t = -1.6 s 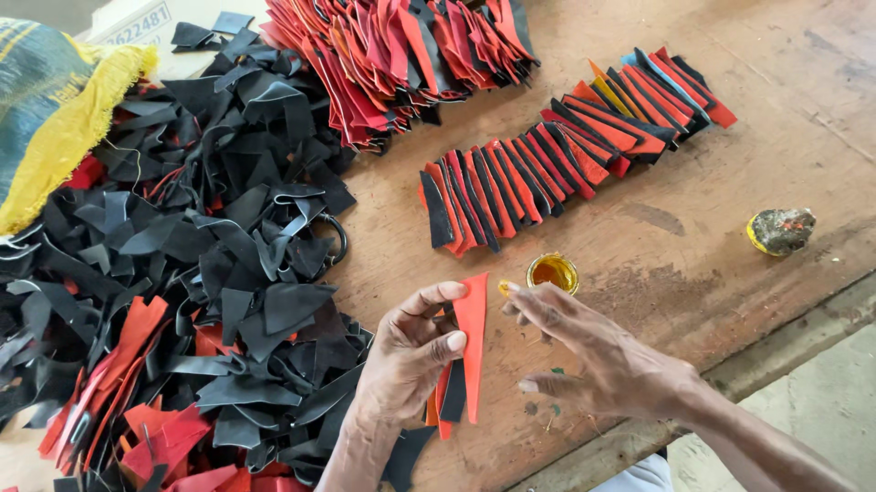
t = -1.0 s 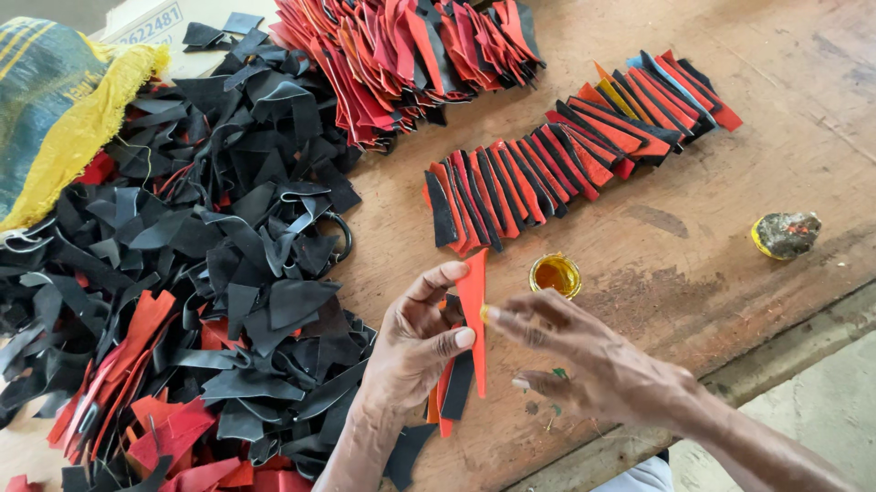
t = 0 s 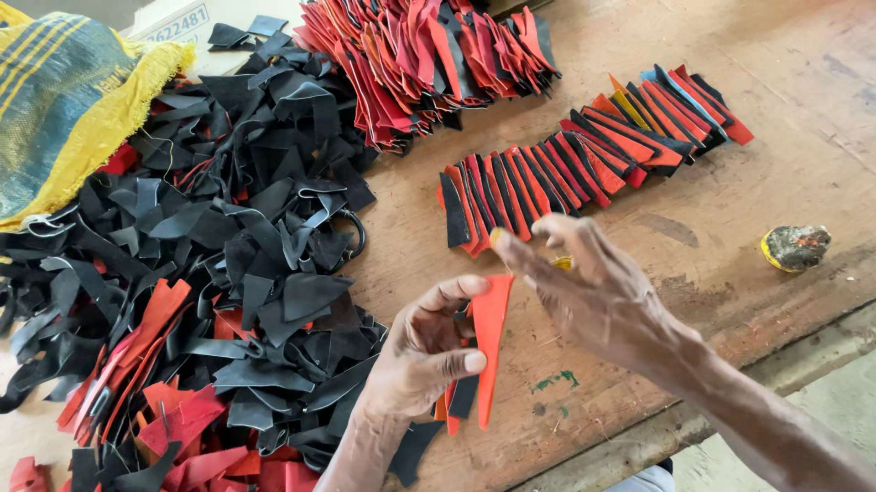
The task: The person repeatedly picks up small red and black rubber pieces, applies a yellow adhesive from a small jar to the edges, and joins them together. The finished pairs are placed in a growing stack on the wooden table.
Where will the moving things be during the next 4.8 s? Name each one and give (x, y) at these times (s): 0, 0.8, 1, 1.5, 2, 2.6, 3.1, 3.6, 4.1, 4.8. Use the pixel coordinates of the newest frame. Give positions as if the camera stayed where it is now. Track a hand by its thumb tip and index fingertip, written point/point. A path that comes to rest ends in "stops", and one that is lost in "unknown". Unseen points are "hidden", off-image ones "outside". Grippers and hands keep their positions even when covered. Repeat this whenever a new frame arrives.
tapered red rubber piece: (489, 339) (449, 224) (448, 218) stops
narrow black rubber strip: (464, 390) (464, 390) (464, 390) (464, 390) (480, 349) (483, 363) (488, 381) (469, 332) (456, 305) (467, 325)
left hand: (482, 363)/(483, 283) (442, 234)/(444, 218) (443, 225)/(444, 209) (474, 298)/(480, 290) (476, 336)/(489, 309) (477, 344)/(474, 311) (475, 354)/(479, 309) (471, 341)/(455, 266) (467, 329)/(441, 245) (467, 332)/(456, 260)
right hand: (545, 284)/(502, 243) (599, 327)/(598, 242) (601, 324)/(599, 239) (604, 324)/(574, 265) (589, 319)/(570, 280) (554, 389)/(544, 297) (525, 401)/(508, 293) (524, 405)/(487, 328) (516, 418)/(479, 375) (531, 348)/(493, 325)

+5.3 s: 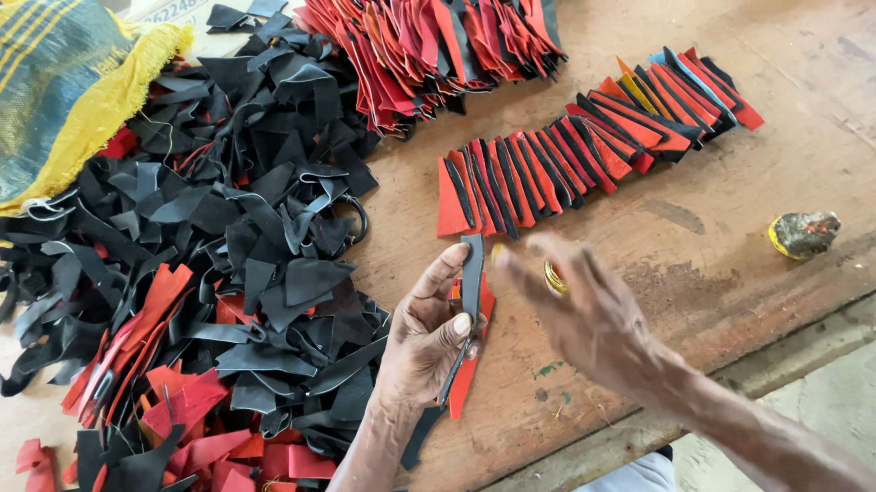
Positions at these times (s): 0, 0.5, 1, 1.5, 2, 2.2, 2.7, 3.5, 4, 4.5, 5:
narrow black rubber strip: (471, 312) (472, 318) (444, 287) (411, 211) (433, 212) (442, 210) (445, 202) stops
long red rubber strip: (469, 358) (469, 358) (469, 358) (469, 358) (469, 358) (469, 358) (469, 358) (481, 311) (484, 353) (460, 332) (440, 316)
left hand: (468, 323)/(463, 251) (470, 334)/(470, 257) (450, 302)/(409, 224) (403, 250)/(414, 228) (434, 214)/(424, 185) (442, 212)/(431, 181) (452, 238)/(443, 223) (471, 304)/(464, 292) (471, 330)/(469, 291) (460, 328)/(447, 259) (450, 318)/(426, 244)
right hand: (549, 291)/(501, 260) (522, 270)/(498, 215) (519, 423)/(460, 402) (551, 359)/(523, 313) (569, 338)/(550, 278) (578, 335)/(557, 275) (601, 314)/(585, 264) (607, 310)/(596, 277) (516, 390)/(502, 281) (504, 397)/(481, 300) (505, 387)/(493, 324)

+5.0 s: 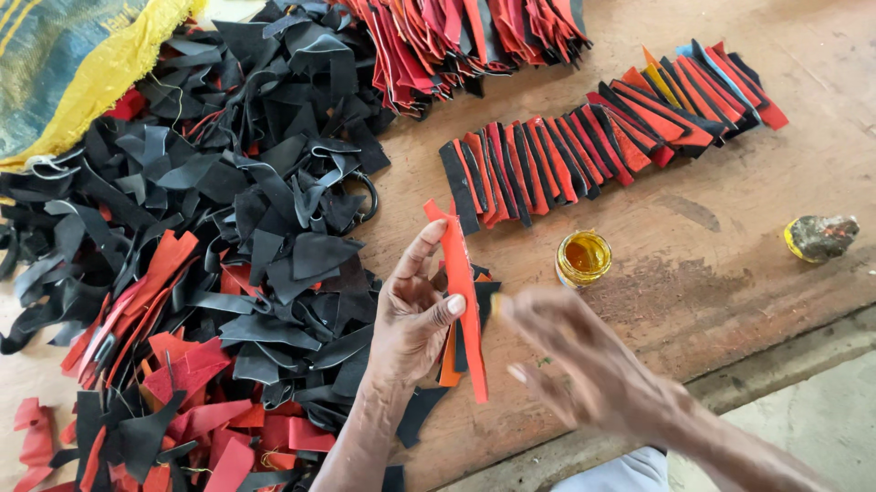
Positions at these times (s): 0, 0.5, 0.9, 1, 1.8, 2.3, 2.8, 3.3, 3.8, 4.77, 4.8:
long red rubber strip: (463, 298) (459, 297) (490, 334) (486, 325) (412, 201) (454, 197) stops
triangular black rubber piece: (482, 303) (482, 303) (482, 303) (482, 303) (482, 303) (482, 303) (482, 303) (487, 300) (479, 302) (462, 301) (460, 301)
left hand: (464, 303)/(443, 226) (459, 302)/(440, 226) (484, 349)/(484, 261) (484, 336)/(478, 250) (402, 250)/(420, 214) (453, 202)/(446, 183) (482, 268)/(478, 246) (476, 329)/(469, 274) (478, 309)/(457, 285) (463, 332)/(456, 271) (462, 331)/(454, 268)
right hand: (516, 375)/(510, 310) (532, 393)/(481, 373) (544, 289)/(515, 236) (531, 305)/(511, 247) (572, 367)/(552, 321) (604, 345)/(587, 288) (621, 307)/(607, 255) (613, 301)/(587, 249) (664, 330)/(714, 266) (500, 384)/(483, 295) (501, 386)/(483, 300)

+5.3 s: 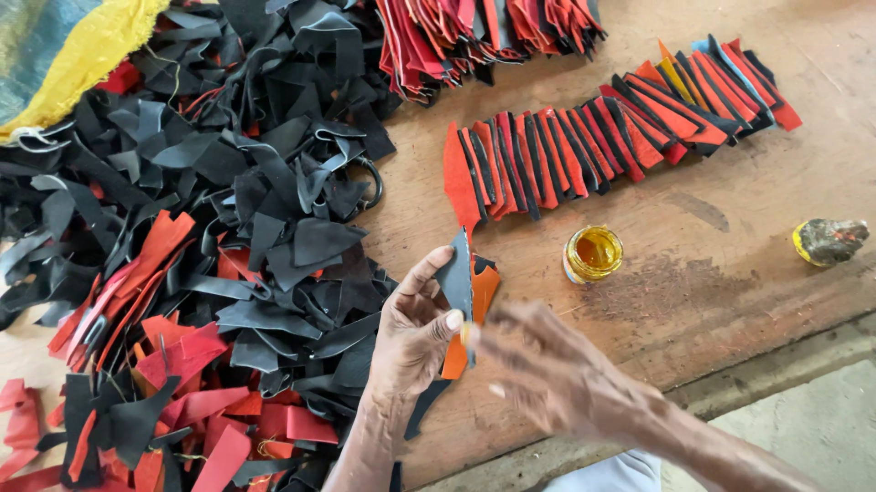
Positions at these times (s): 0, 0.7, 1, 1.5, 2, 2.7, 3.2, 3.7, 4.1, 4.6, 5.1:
triangular black rubber piece: (457, 284) (478, 317) (446, 318) (437, 209) (449, 190) stops
orange rubber strip: (472, 314) (472, 314) (472, 314) (472, 314) (472, 314) (498, 295) (480, 308) (477, 319) (476, 316) (466, 299) (460, 289)
left hand: (461, 317)/(448, 252) (471, 358)/(475, 281) (443, 331)/(440, 315) (433, 227)/(431, 200) (450, 208)/(444, 181) (483, 318)/(469, 282) (471, 295)/(468, 281) (466, 316)/(465, 273) (468, 326)/(468, 271) (465, 324)/(454, 253) (459, 312)/(444, 245)
right hand: (500, 390)/(474, 339) (527, 303)/(498, 266) (557, 303)/(569, 235) (618, 304)/(660, 234) (617, 298)/(638, 217) (604, 291)/(578, 249) (681, 298)/(742, 240) (504, 362)/(503, 245) (501, 353)/(499, 247) (512, 378)/(496, 316) (511, 370)/(488, 331)

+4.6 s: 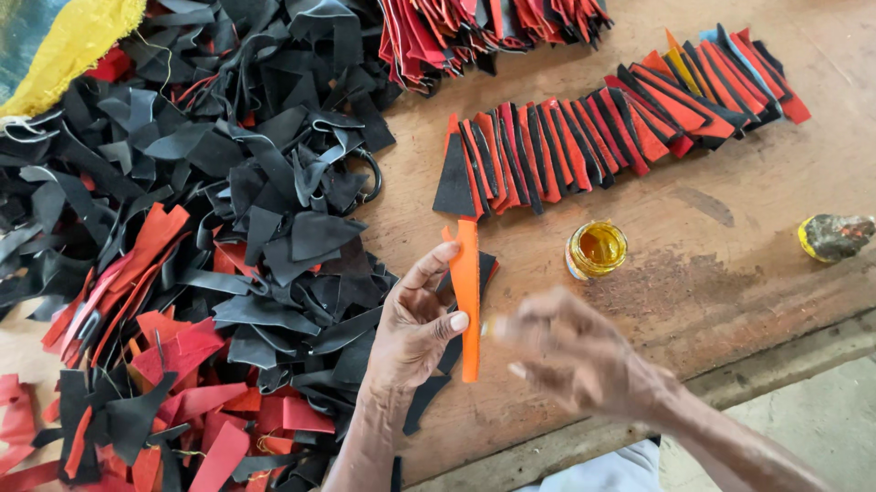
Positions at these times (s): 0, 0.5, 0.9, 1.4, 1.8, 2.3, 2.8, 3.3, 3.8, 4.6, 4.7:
orange rubber strip: (467, 297) (460, 286) (471, 300) (445, 321) (419, 233) (433, 188) (445, 184) stops
long bent black rubber strip: (432, 307) (432, 307) (432, 307) (432, 307) (432, 307) (432, 307) (432, 307) (443, 299) (442, 289) (467, 304) (469, 307)
left hand: (465, 321)/(453, 248) (459, 309)/(443, 239) (469, 325)/(456, 253) (442, 315)/(446, 302) (388, 246)/(411, 217) (431, 195)/(428, 168) (439, 218)/(438, 198) (444, 312)/(441, 298) (446, 306)/(441, 262) (462, 347)/(466, 279) (464, 349)/(468, 280)
right hand: (513, 374)/(497, 313) (512, 366)/(488, 327) (531, 352)/(487, 335) (588, 274)/(600, 224) (625, 291)/(645, 238) (626, 296)/(645, 237) (616, 307)/(608, 247) (593, 297)/(579, 255) (643, 290)/(663, 233) (500, 363)/(498, 240) (500, 362)/(495, 241)

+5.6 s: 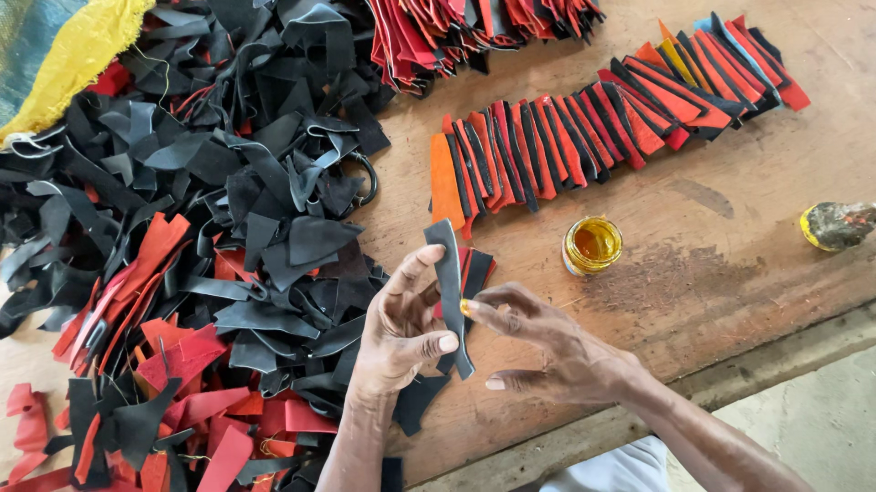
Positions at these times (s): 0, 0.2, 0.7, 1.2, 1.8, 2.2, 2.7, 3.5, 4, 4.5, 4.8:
long bent black rubber strip: (450, 297) (446, 290) (442, 282) (447, 296) (458, 319) (458, 320) (465, 332) (448, 295) (456, 344) (442, 298) (437, 216)
left hand: (455, 343)/(437, 250) (455, 341)/(433, 243) (450, 331)/(423, 238) (449, 345)/(434, 248) (454, 374)/(458, 266) (447, 377)/(458, 269) (449, 387)/(462, 283) (451, 352)/(440, 250) (426, 345)/(458, 321) (425, 302)/(437, 271) (438, 202)/(433, 167)
right hand: (493, 392)/(465, 306) (492, 386)/(469, 332) (490, 384)/(462, 339) (523, 316)/(466, 308) (516, 288)/(471, 265) (507, 291)/(487, 259) (499, 302)/(492, 242) (496, 369)/(458, 339) (515, 371)/(522, 284) (518, 339)/(521, 266) (506, 357)/(507, 280)

